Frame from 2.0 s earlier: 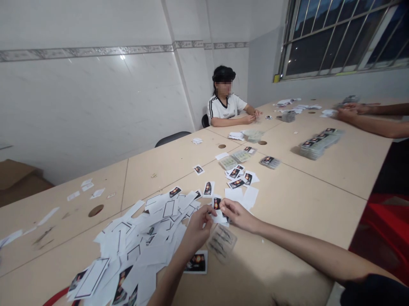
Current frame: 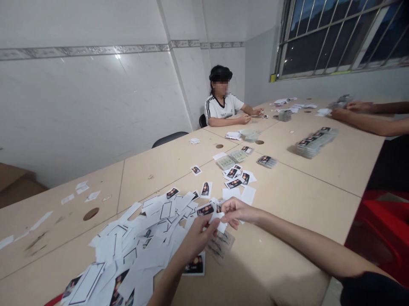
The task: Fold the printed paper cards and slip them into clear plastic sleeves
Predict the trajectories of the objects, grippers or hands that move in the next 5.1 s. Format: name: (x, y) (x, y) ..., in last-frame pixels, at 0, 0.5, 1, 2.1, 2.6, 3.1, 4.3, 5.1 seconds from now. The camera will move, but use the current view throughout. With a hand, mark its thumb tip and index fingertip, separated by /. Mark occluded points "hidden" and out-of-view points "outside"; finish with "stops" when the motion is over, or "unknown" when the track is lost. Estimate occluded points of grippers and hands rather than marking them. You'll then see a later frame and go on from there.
dark printed picture sticker: (219, 218) (222, 218) (225, 219) (229, 217) (231, 216) (232, 213) (233, 206) (235, 203)
right hand: (222, 221)/(227, 220) (226, 223)/(230, 221) (231, 225)/(232, 222) (233, 221)/(235, 219) (235, 219)/(235, 216) (237, 217)/(236, 214) (236, 205)/(239, 203) (238, 201)/(242, 198)

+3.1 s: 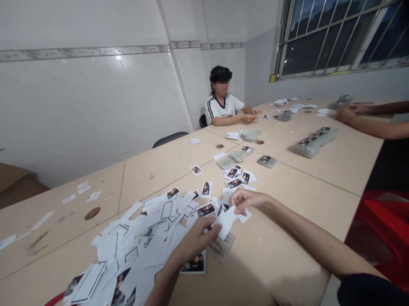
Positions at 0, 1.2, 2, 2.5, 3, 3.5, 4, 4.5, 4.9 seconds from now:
dark printed picture sticker: (232, 212) (233, 205) (236, 202) (238, 196) (248, 177) (235, 191) (227, 210) (226, 221) (227, 208)
white sticker backing paper: (223, 225) (222, 220) (222, 218) (220, 215) (198, 201) (183, 212) hidden hidden hidden
left hand: (221, 223)/(217, 241) (219, 220)/(214, 240) (219, 220)/(214, 239) (216, 219)/(211, 238) (200, 208)/(201, 220) (187, 212)/(181, 226) (214, 213)/(214, 212) (225, 263)/(213, 238) (220, 260)/(211, 236)
right hand: (237, 216)/(237, 213) (236, 205)/(239, 202) (238, 200)/(242, 197) (244, 191)/(248, 189) (253, 175)/(247, 175) (242, 193)/(234, 194) (228, 230)/(222, 214) (230, 247)/(221, 224) (228, 215)/(224, 206)

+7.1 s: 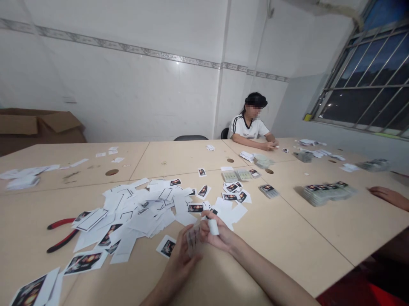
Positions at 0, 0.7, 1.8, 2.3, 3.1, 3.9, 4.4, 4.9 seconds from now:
dark printed picture sticker: (213, 226) (202, 226) (204, 223) (206, 226) (205, 228) (204, 232) stops
right hand: (206, 228)/(204, 218) (194, 234)/(202, 216) (193, 238)/(199, 218) (198, 226)/(203, 225) (197, 234)/(202, 217) (197, 234)/(199, 223) stops

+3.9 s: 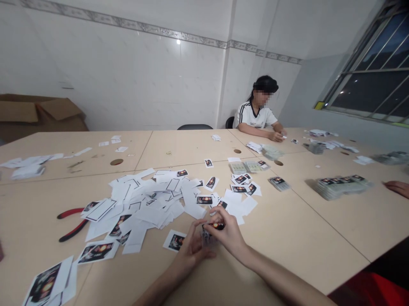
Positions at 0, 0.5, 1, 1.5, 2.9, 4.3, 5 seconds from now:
dark printed picture sticker: (215, 225) (215, 226) (215, 225) (215, 226) (214, 226) (211, 227) (206, 231)
left hand: (214, 250)/(207, 222) (214, 249)/(206, 223) (215, 251)/(207, 223) (215, 251)/(208, 222) (213, 248)/(206, 220) (214, 249)/(208, 222) (201, 232)/(199, 221)
right hand: (208, 226)/(210, 216) (208, 226)/(211, 217) (207, 225)/(210, 218) (207, 226)/(210, 219) (206, 225)/(209, 219) (207, 231)/(208, 219) (206, 232)/(204, 223)

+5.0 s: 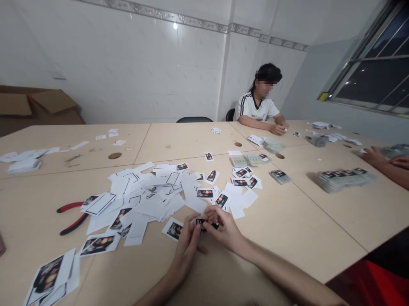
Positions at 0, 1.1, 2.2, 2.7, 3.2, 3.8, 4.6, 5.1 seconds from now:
dark printed picture sticker: (206, 224) (201, 231) (201, 227) stops
clear plastic case with dark markings: (205, 229) (201, 237) stops
left hand: (201, 225)/(200, 215) (193, 226)/(195, 225) stops

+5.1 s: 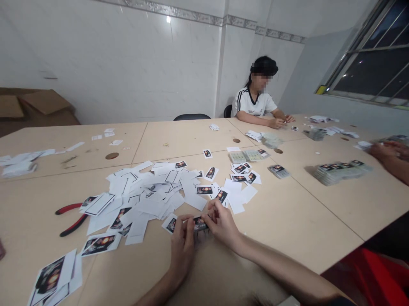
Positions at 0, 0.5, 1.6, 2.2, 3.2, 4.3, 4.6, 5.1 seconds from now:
dark printed picture sticker: (200, 224) (200, 221) (202, 223) (211, 235) (218, 242) (219, 237) (222, 238) (224, 236)
clear plastic case with dark markings: (202, 232) (201, 230) (204, 219) (211, 229) (218, 234) (219, 231) (222, 232) (224, 230)
left hand: (193, 221)/(194, 221) (190, 219)/(192, 220) (210, 229)/(199, 208) (214, 233)/(206, 225) (213, 230)/(217, 231) (207, 229)/(207, 236) (208, 233)/(208, 239) (207, 233)/(209, 237)
right hand: (205, 215)/(209, 213) (205, 212)/(211, 206) (209, 208)/(204, 202) (207, 215)/(198, 210) (210, 224)/(200, 221) (210, 218)/(202, 218) (211, 220)/(205, 223) (212, 221)/(206, 224)

